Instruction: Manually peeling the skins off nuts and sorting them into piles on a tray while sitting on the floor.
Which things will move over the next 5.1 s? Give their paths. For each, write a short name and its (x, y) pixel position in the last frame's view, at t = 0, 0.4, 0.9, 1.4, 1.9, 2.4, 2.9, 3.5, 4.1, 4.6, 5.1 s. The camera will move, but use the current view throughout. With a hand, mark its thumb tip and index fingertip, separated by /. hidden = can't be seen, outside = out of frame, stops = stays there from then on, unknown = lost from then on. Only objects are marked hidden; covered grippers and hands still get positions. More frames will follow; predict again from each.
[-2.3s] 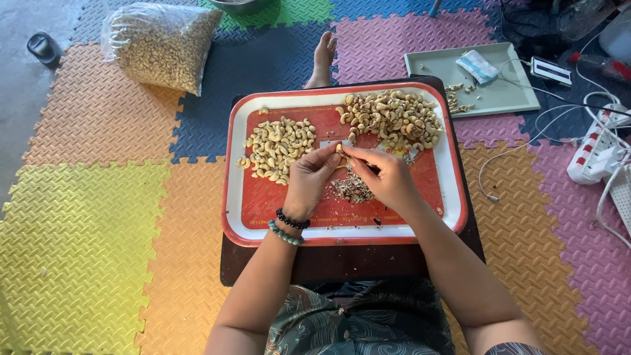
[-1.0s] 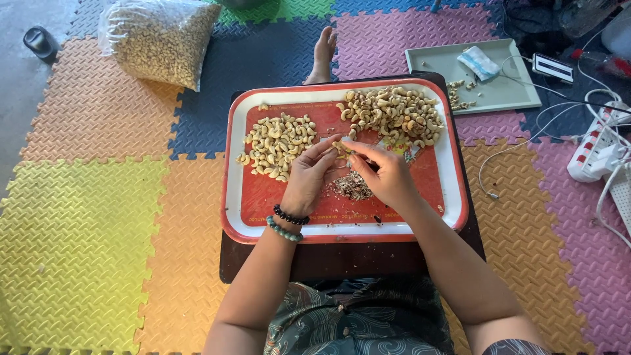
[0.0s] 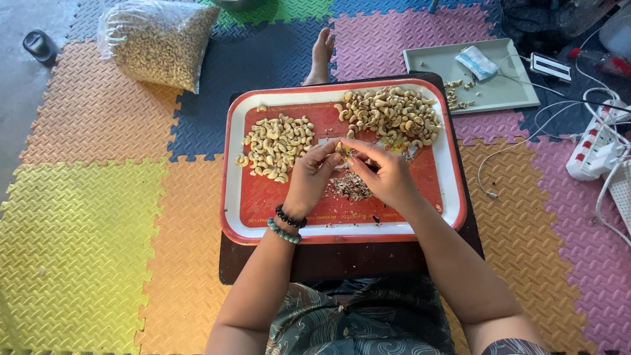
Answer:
small dark peeling knife: (372, 165) (372, 164) (373, 165) (372, 163) (386, 165) (373, 163) (377, 162) (375, 164) stops

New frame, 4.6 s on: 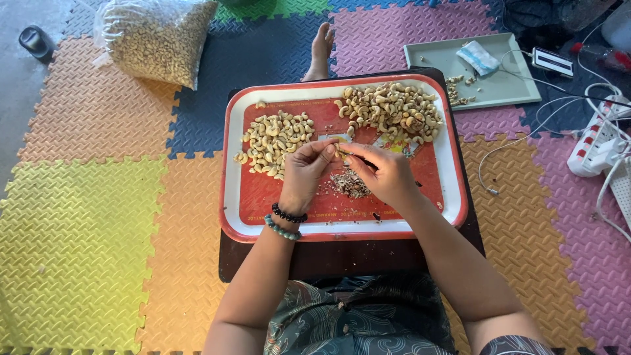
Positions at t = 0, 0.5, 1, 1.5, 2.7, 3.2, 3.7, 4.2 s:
small dark peeling knife: (371, 164) (371, 164) (372, 165) (371, 166) (375, 164) (375, 165) (424, 128) (416, 146)
left hand: (331, 147)/(334, 141) (332, 147)/(334, 140) (329, 147)/(332, 141) (333, 149)/(338, 144) (336, 150)/(340, 145) (335, 149)/(339, 143) (297, 134)/(298, 125) (336, 151)/(338, 143)
right hand: (349, 156)/(341, 141) (351, 157)/(343, 144) (352, 154)/(342, 142) (351, 153)/(342, 145) (354, 157)/(348, 146) (352, 156)/(345, 143) (407, 122)/(423, 91) (398, 145)/(397, 115)

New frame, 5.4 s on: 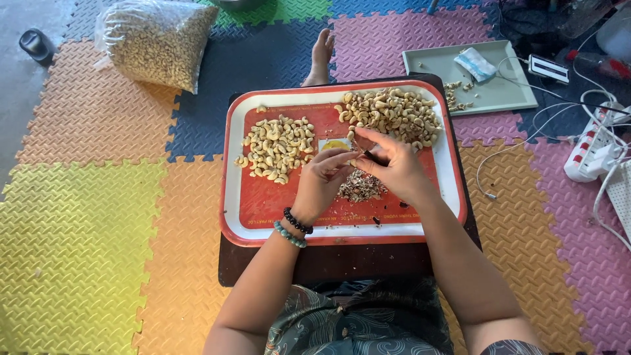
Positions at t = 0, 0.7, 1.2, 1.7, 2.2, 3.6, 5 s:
small dark peeling knife: (378, 160) (397, 146) (408, 145) (384, 154) (375, 165) (379, 166) (371, 165)
left hand: (352, 165)/(356, 150) (340, 158)/(341, 150) (331, 151)/(333, 139) (342, 157)/(340, 142) (339, 156)/(340, 145) (341, 161)/(339, 151) (334, 154)/(336, 147)
right hand: (358, 164)/(357, 129) (376, 140)/(379, 112) (394, 147)/(391, 116) (365, 143)/(365, 120) (356, 155)/(345, 140) (355, 156)/(345, 146) (353, 154)/(343, 140)

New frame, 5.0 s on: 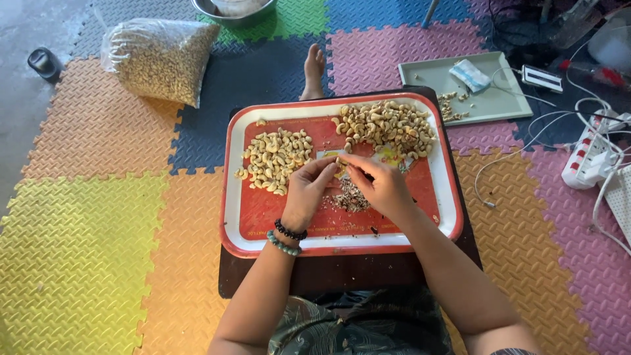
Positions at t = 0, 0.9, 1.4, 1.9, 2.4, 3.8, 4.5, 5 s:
small dark peeling knife: (369, 176) (368, 176) (368, 174) (370, 174) (384, 168) (372, 176) stops
right hand: (350, 166)/(340, 152) (350, 167)/(341, 157) (349, 164)/(342, 154) (351, 162)/(341, 155) (365, 153)/(362, 127) (351, 163)/(342, 153) stops

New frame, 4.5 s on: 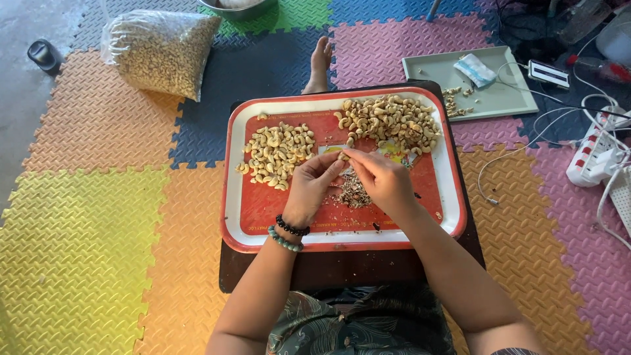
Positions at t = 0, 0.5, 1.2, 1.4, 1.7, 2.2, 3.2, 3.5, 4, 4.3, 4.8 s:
small dark peeling knife: (377, 172) (381, 171) (376, 172) (375, 171) (429, 138) (419, 152) (370, 173) stops
cashew nut: hidden hidden hidden hidden hidden (395, 153) (337, 157) stops
left hand: (342, 161)/(340, 154) (342, 163)/(341, 157) (338, 159)/(337, 154) (342, 163)/(339, 157) (315, 151)/(314, 144) (346, 165)/(345, 157) (331, 155)/(334, 150) (339, 162)/(337, 147) (333, 158)/(336, 151) (332, 158)/(337, 154) (338, 162)/(339, 151)
right hand: (354, 161)/(345, 149) (358, 160)/(347, 147) (357, 160)/(346, 152) (355, 163)/(347, 152) (422, 133)/(425, 105) (400, 153)/(401, 120) (352, 165)/(343, 149) (352, 164)/(343, 150) (350, 167)/(341, 153) (349, 167)/(340, 157) (353, 165)/(344, 153)

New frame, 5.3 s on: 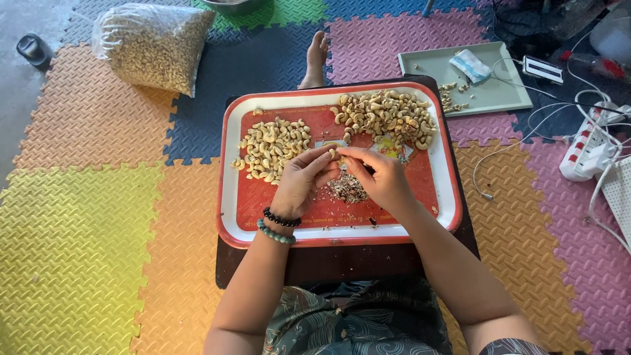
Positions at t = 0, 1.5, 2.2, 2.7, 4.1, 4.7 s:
small dark peeling knife: (369, 169) (410, 149) (366, 168) stops
cashew nut: hidden (392, 145) (333, 153) (336, 153) stops
right hand: (348, 158)/(339, 146) (390, 145)/(394, 117) (346, 161)/(336, 142) (346, 160)/(338, 145) (348, 161)/(342, 147) (350, 163)/(341, 151)

